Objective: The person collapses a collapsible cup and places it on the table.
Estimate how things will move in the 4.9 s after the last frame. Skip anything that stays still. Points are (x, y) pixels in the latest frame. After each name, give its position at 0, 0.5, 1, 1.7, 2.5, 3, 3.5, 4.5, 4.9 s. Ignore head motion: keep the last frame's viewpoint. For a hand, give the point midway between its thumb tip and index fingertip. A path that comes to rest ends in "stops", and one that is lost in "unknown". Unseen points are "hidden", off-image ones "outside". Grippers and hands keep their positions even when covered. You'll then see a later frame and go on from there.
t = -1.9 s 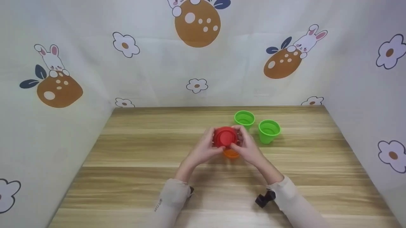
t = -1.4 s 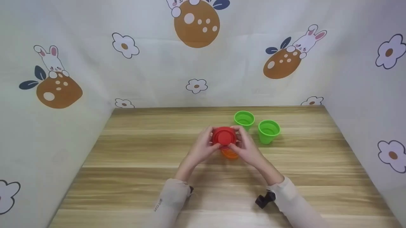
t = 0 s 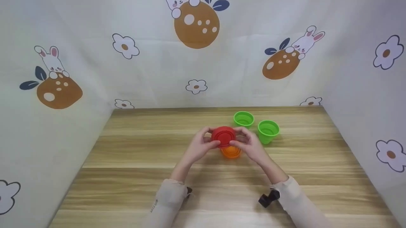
red collapsible cup: (224, 136) (224, 135) (224, 137) (222, 134) (214, 132) (212, 136) stops
left hand: (217, 139) (217, 138) (219, 139) (213, 136) (205, 134) (204, 138) stops
right hand: (227, 138) (230, 137) (230, 137) (230, 135) (218, 134) (215, 137) stops

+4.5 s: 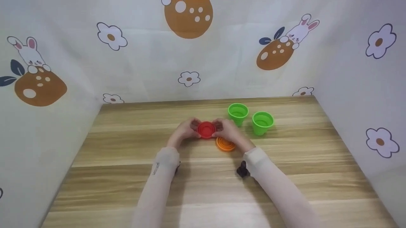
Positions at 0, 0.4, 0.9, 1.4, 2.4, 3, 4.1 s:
left hand: (198, 131) (198, 132) (202, 118) (225, 112) (248, 121) (253, 127) (250, 122)
right hand: (210, 130) (210, 131) (209, 120) (244, 103) (271, 115) (269, 122) (267, 120)

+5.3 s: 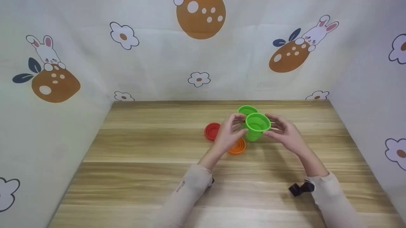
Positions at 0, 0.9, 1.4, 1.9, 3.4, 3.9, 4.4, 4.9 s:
green collapsible cup: (257, 126) (250, 131) (247, 133) (244, 134) (240, 139) (239, 141) (240, 143) (240, 144)
left hand: (244, 125) (238, 129) (237, 133) (236, 134) (230, 132) (229, 131) (230, 131) (232, 133)
right hand: (262, 126) (255, 130) (252, 131) (249, 131) (245, 135) (244, 136) (242, 139) (243, 140)

